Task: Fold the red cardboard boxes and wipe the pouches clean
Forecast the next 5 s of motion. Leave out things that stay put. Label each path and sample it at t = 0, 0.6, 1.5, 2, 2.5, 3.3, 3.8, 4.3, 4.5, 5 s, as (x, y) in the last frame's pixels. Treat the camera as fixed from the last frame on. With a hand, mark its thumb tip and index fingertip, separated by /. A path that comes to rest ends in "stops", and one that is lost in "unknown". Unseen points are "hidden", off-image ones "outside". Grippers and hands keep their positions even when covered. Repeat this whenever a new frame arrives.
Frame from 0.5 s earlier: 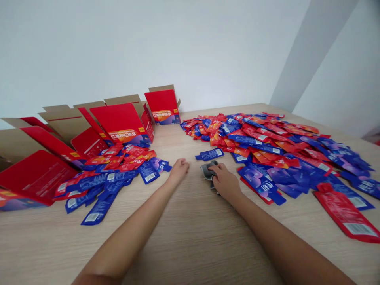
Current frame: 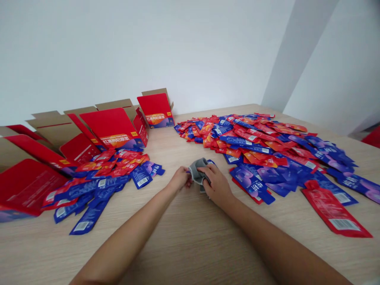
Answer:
grey cloth: (199, 172) (205, 174) (207, 170) (185, 185) (189, 185) (203, 170) (210, 162) (213, 163) (212, 164) (183, 186)
blue pouch: (190, 170) (186, 188) (187, 184) (175, 190) (179, 192) hidden hidden hidden hidden hidden
red pouch: hidden hidden hidden hidden hidden hidden hidden (198, 166) (193, 194) (186, 206)
left hand: (193, 178)/(192, 181) (180, 196)/(180, 196) (177, 193)/(180, 195) (179, 195)/(182, 196) (178, 195)/(180, 197) (180, 165)/(179, 166) (211, 143)/(208, 143) (195, 175)/(195, 179) (184, 190)/(182, 185) (186, 205)/(188, 192)
right hand: (205, 180)/(196, 170) (210, 180)/(199, 173) (214, 174)/(204, 164) (195, 192)/(186, 181) (196, 191)/(188, 181) (211, 176)/(204, 167) (215, 167)/(209, 158) (216, 165)/(212, 158) (215, 167)/(211, 159) (196, 193)/(183, 183)

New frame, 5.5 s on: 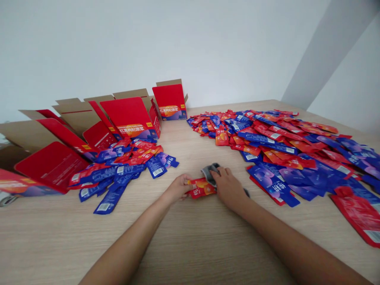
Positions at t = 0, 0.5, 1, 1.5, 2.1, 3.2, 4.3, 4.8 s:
grey cloth: (211, 173) (195, 181) (220, 167) (197, 180) (197, 181) (214, 170) (219, 162) (216, 164)
red pouch: (200, 188) (188, 192) (203, 178) (214, 178) (216, 179) hidden hidden hidden
red pouch: (222, 139) (222, 139) (222, 139) (222, 139) (222, 139) (222, 139) (211, 174) (208, 178)
left hand: (197, 188)/(192, 184) (194, 188)/(193, 183) (193, 186)/(196, 180) (197, 187)/(200, 195) (199, 187)/(201, 190) (174, 162)/(173, 162) (214, 185)/(208, 194) (199, 175)/(197, 181)
right hand: (217, 183)/(209, 174) (206, 191)/(195, 179) (227, 173)/(217, 161) (203, 190)/(193, 177) (206, 189)/(195, 178) (222, 175)/(213, 168) (226, 169)/(218, 159) (224, 170)/(216, 161)

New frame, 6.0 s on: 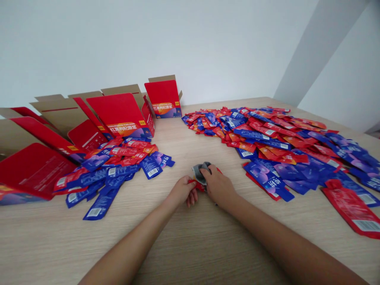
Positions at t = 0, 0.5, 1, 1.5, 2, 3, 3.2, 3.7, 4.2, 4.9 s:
grey cloth: (201, 173) (195, 182) (229, 165) (200, 174) (199, 176) (198, 178) (198, 179) (201, 178) (205, 169) (213, 167)
red pouch: (201, 186) (206, 173) (203, 173) (193, 185) (191, 188) hidden hidden hidden hidden hidden
blue pouch: (270, 180) (270, 180) (270, 180) (270, 180) (270, 180) (270, 180) (276, 187) (210, 148) (198, 187) (194, 180)
left hand: (199, 183)/(198, 186) (194, 181)/(194, 182) (192, 182)/(198, 174) (196, 184)/(192, 178) (194, 185)/(190, 178) (259, 188)/(276, 178) (272, 190)/(288, 187) (203, 150)/(212, 147) (190, 180)/(189, 174) (181, 174)/(180, 169)
right hand: (207, 180)/(199, 171) (204, 189)/(194, 182) (232, 163)/(224, 155) (208, 182)/(198, 172) (206, 185)/(196, 176) unknown

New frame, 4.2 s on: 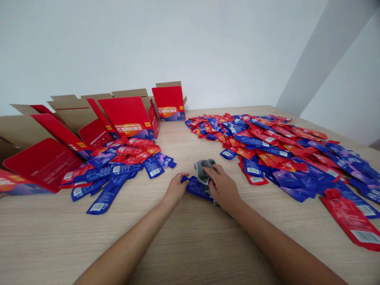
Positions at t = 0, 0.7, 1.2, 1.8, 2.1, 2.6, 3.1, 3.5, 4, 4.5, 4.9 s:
grey cloth: (205, 171) (213, 170) (216, 170) (215, 166) (201, 173) (212, 172) (216, 170) (217, 169) (226, 161) (209, 171) (196, 178)
blue pouch: (198, 188) (194, 182) (192, 171) (206, 185) (197, 189) (191, 175) (198, 178) (130, 150) (130, 150) (130, 150) hidden
blue pouch: (229, 154) (229, 154) (229, 154) (229, 154) (229, 154) (229, 154) (229, 154) (229, 154) (219, 157) (209, 161) (212, 173)
left hand: (190, 182)/(189, 176) (182, 175)/(181, 171) (182, 176)/(181, 168) (190, 175)/(190, 175) (196, 180)/(191, 178) (181, 171)/(177, 170) (186, 175)/(186, 172) (162, 163)/(161, 162) (228, 157)/(227, 156) (208, 164)/(207, 168) (197, 182)/(198, 188)
right hand: (211, 180)/(202, 169) (218, 180)/(210, 168) (223, 176)/(215, 166) (223, 173)/(216, 163) (208, 184)/(198, 171) (219, 178)/(212, 167) (221, 177)/(213, 169) (224, 173)/(218, 165) (232, 164)/(228, 155) unknown

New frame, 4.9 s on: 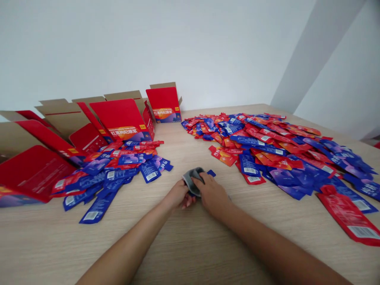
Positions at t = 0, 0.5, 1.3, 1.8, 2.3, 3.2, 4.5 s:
grey cloth: (194, 180) (196, 179) (218, 165) (201, 176) (196, 179) (221, 168) (196, 181)
blue pouch: (209, 175) (205, 175) (200, 175) (190, 188) (191, 190) (194, 176) (187, 193)
right hand: (203, 189)/(193, 177) (205, 188)/(195, 178) (225, 169)/(217, 159) (211, 184)/(198, 177) (207, 184)/(194, 177) (228, 170)/(217, 163) (205, 190)/(193, 181)

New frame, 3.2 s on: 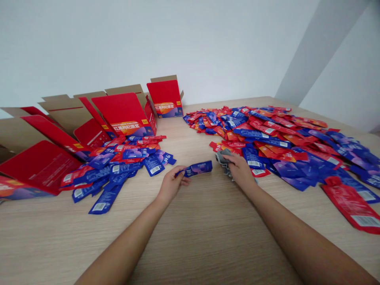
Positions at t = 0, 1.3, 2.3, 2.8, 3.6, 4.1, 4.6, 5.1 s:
grey cloth: (224, 161) (199, 174) (227, 154) (220, 154) (208, 166) (220, 162) (208, 166) (217, 166)
blue pouch: (198, 169) (190, 185) (165, 183) (149, 182) stops
red pouch: (218, 147) (218, 147) (218, 147) (211, 157) (196, 176) (199, 169) (204, 185) (202, 176)
left hand: (185, 173)/(188, 170) (191, 183)/(192, 178) (198, 149)/(198, 149) (214, 157)/(217, 158) (193, 185)/(194, 189) (193, 180)/(194, 182) (197, 184)/(193, 182) (195, 183)/(188, 179)
right hand: (231, 163)/(220, 156) (208, 182)/(197, 174) (233, 159)/(228, 148) (221, 159)/(217, 153) (215, 174)/(204, 164) (228, 164)/(219, 156) (216, 172)/(206, 162) (222, 171)/(213, 164)

